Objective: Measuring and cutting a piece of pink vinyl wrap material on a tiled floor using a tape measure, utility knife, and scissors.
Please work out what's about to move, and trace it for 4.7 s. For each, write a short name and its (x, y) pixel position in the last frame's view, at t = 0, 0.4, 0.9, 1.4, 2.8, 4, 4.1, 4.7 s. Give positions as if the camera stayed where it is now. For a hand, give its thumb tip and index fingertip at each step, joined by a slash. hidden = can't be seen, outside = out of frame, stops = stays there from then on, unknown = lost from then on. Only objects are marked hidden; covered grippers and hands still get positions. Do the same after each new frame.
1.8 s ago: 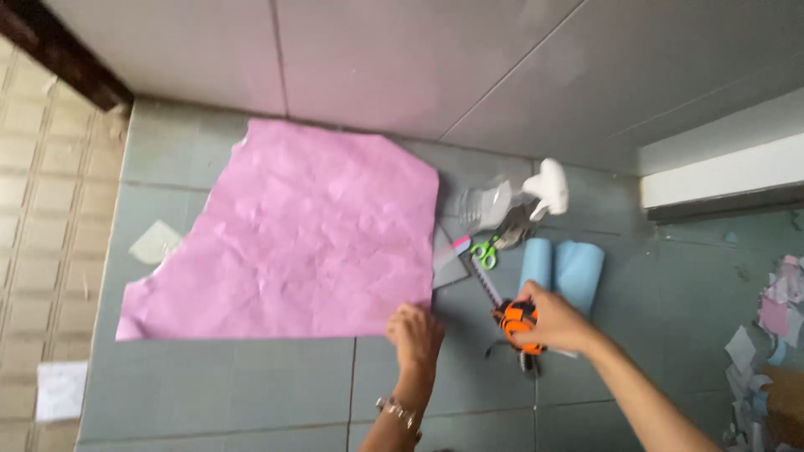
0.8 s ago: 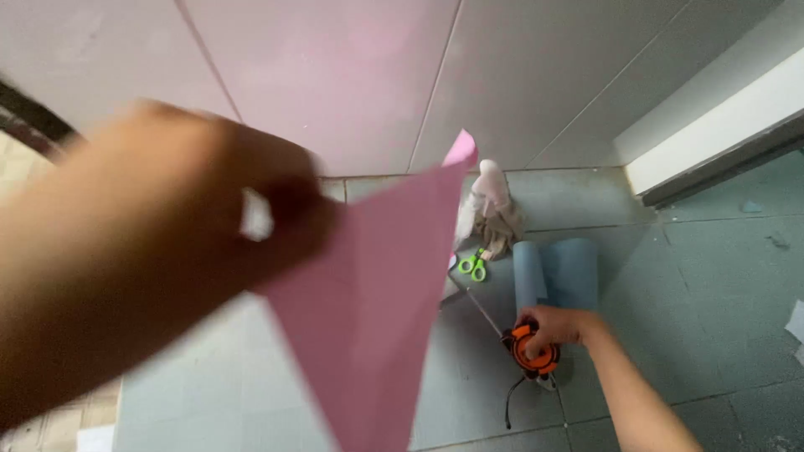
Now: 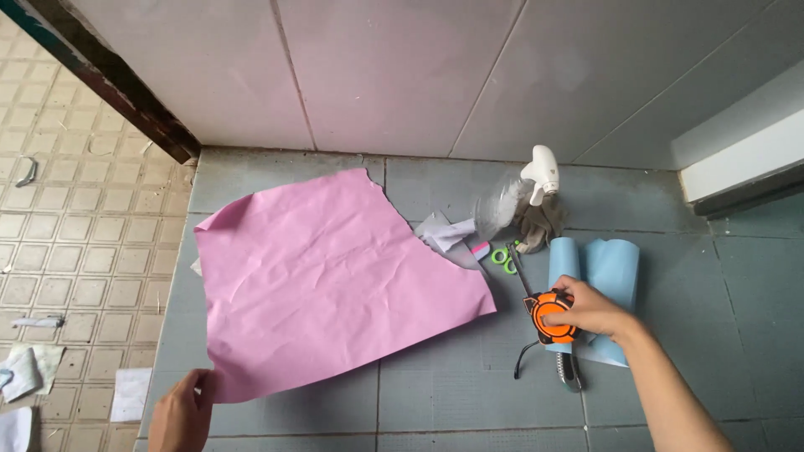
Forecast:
pink vinyl sheet: (327, 282) (333, 272) (349, 289) (361, 284) (340, 287) (355, 274) stops
orange and black tape measure: (553, 318) (552, 321) (542, 322) (522, 324) (493, 354) (476, 366) (474, 367) (481, 375)
left hand: (208, 384)/(207, 383) (239, 349)/(232, 352) (312, 391)/(310, 389) (336, 399)/(335, 404) (378, 377)/(370, 304) (414, 378)/(433, 331) (418, 384)/(437, 334) (410, 393)/(446, 348)
right hand: (550, 321)/(551, 302) (549, 325)/(547, 307) (535, 319)/(530, 291) (519, 320)/(512, 298) (508, 382)/(485, 343) (487, 385)/(474, 357) (485, 385)/(473, 356) (477, 384)/(474, 361)

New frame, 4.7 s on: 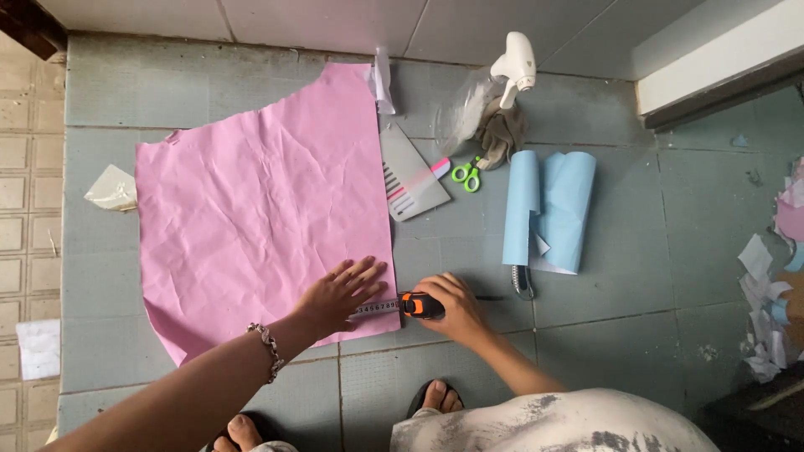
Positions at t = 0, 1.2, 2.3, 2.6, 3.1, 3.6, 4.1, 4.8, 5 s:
orange and black tape measure: (421, 305) (422, 288) stops
translucent plastic scraper card: (410, 175) (410, 175) (410, 175) (410, 175) (459, 156) (324, 252) (305, 283) stops
metal utility knife: (521, 279) (521, 279) (521, 279) (521, 279) (521, 279) (521, 279) (521, 279) (521, 258) (527, 280)
left hand: (353, 330)/(387, 282) (345, 315)/(385, 271) (363, 317)/(392, 260) (372, 254)/(373, 240) (407, 193)/(391, 195) (320, 282)/(305, 217) (309, 319)/(293, 263) (327, 330)/(318, 256) (324, 336)/(324, 261)
right hand: (419, 314)/(415, 292) (428, 300)/(419, 274) (456, 236)/(444, 202) (431, 190)/(447, 165) (466, 193)/(470, 180) (496, 222)/(494, 220) (527, 259)/(553, 251) (531, 268)/(536, 267) (544, 295)/(535, 298)

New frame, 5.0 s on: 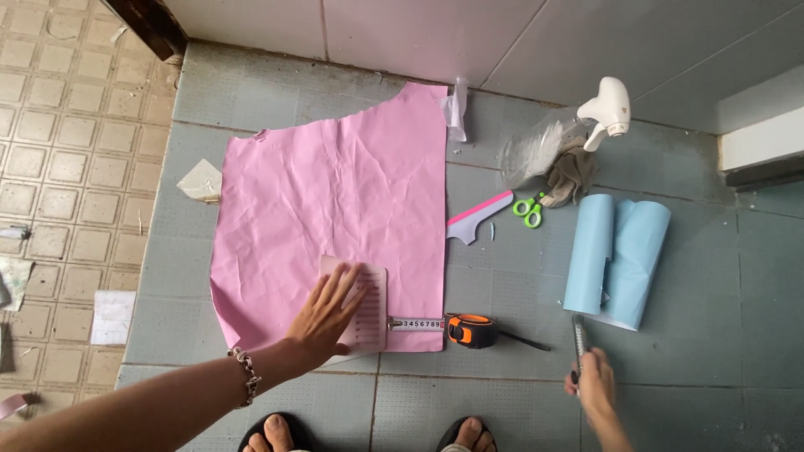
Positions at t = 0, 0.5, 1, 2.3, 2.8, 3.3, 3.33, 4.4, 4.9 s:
translucent plastic scraper card: (353, 308) (339, 320) stops
metal utility knife: (580, 347) (530, 365) (530, 353) (494, 416) (498, 441) (484, 409) (483, 408) (478, 398) (483, 361)
left hand: (352, 354)/(368, 281) (349, 352)/(368, 281) (346, 350)/(367, 278) (439, 309)/(446, 302) (456, 346)/(462, 343) (451, 335)/(444, 334) (451, 335)/(445, 334) (452, 338)/(447, 318) (397, 271)/(392, 271)
right hand: (587, 357)/(575, 357) (525, 383)/(516, 352) (526, 358)/(514, 357) (498, 348)/(475, 335) (478, 350)/(469, 355) (471, 349)/(456, 344) (470, 349)/(457, 350) (476, 340)/(460, 324) (492, 331)/(487, 328)

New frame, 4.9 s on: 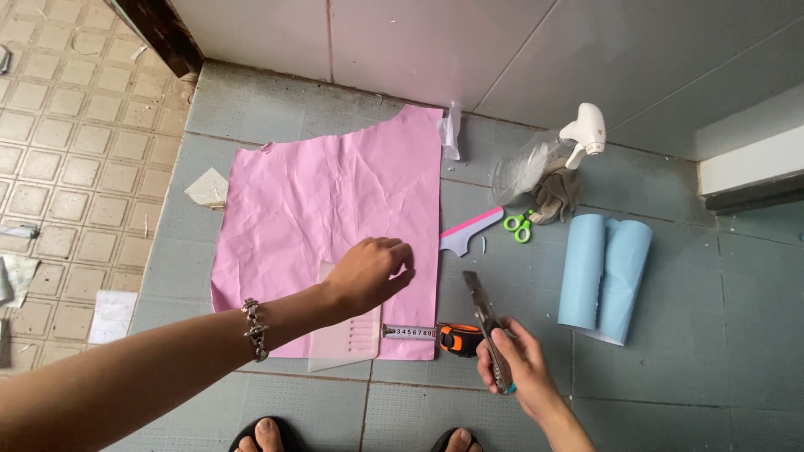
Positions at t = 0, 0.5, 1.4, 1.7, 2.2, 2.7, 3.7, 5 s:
translucent plastic scraper card: (345, 319) (354, 306) (356, 307) stops
metal utility knife: (490, 331) (509, 328) (498, 338) (497, 338) (499, 339) (498, 338) (543, 337) (384, 390)
left hand: (407, 272)/(402, 272) (372, 356)/(383, 286) (373, 356)/(384, 289) (374, 354)/(386, 289) (376, 353)/(386, 290) (377, 351)/(385, 290) (378, 353)/(387, 294) (359, 364)/(374, 274)
right hand: (493, 334)/(489, 331) (478, 344)/(497, 319) (469, 354)/(483, 330) (468, 354)/(482, 329) (469, 353)/(482, 330) (469, 352)/(483, 328) (521, 342)/(534, 311) (367, 396)/(387, 378)

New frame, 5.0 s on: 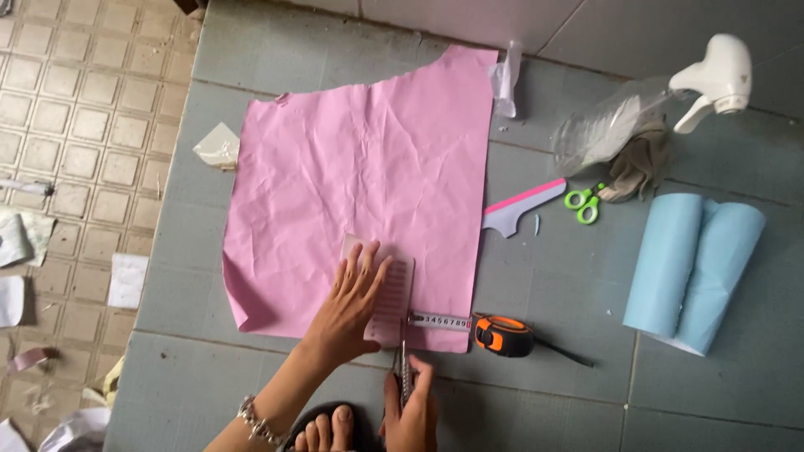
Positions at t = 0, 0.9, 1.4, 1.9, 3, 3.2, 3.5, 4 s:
metal utility knife: (404, 377) (399, 368) (400, 363) (400, 356) (397, 340) (397, 345) (399, 342) (397, 353)
left hand: (377, 350)/(389, 257) (390, 343)/(389, 250) (386, 340)/(390, 252) (380, 318)/(390, 253) (380, 312)/(389, 254) (379, 313)/(389, 255) (390, 330)/(391, 251) (400, 333)/(392, 248)
right hand: (386, 384)/(408, 364) (386, 371)/(407, 358) (388, 366)/(407, 353) (390, 361)/(407, 345) (387, 357)/(393, 348) (386, 358)/(393, 350) (390, 358)/(397, 352) (387, 369)/(402, 351)

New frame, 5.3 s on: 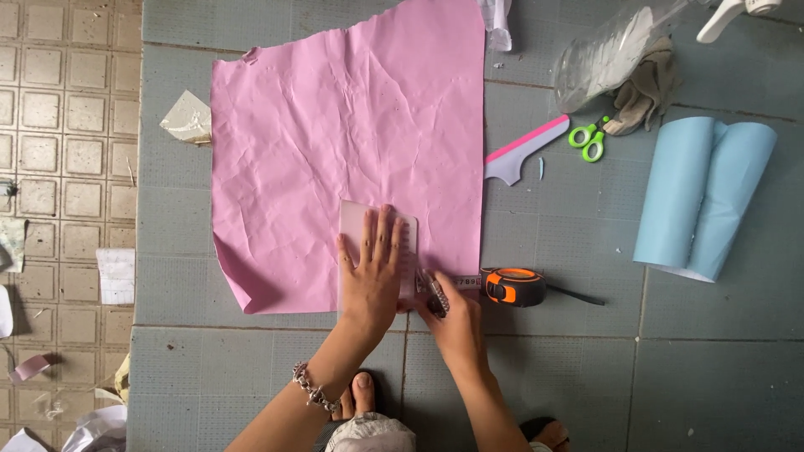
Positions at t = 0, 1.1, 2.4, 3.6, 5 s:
metal utility knife: (432, 295) (466, 291) (532, 319) (513, 349) (414, 320)
left hand: (396, 304)/(398, 218) (397, 303)/(396, 217) (403, 306)/(431, 227) (400, 306)/(427, 229) (393, 297)/(418, 222)
right hand: (415, 300)/(432, 273) (450, 300)/(462, 296) (504, 304)/(523, 314) (485, 320)/(500, 335) (404, 330)/(425, 292)

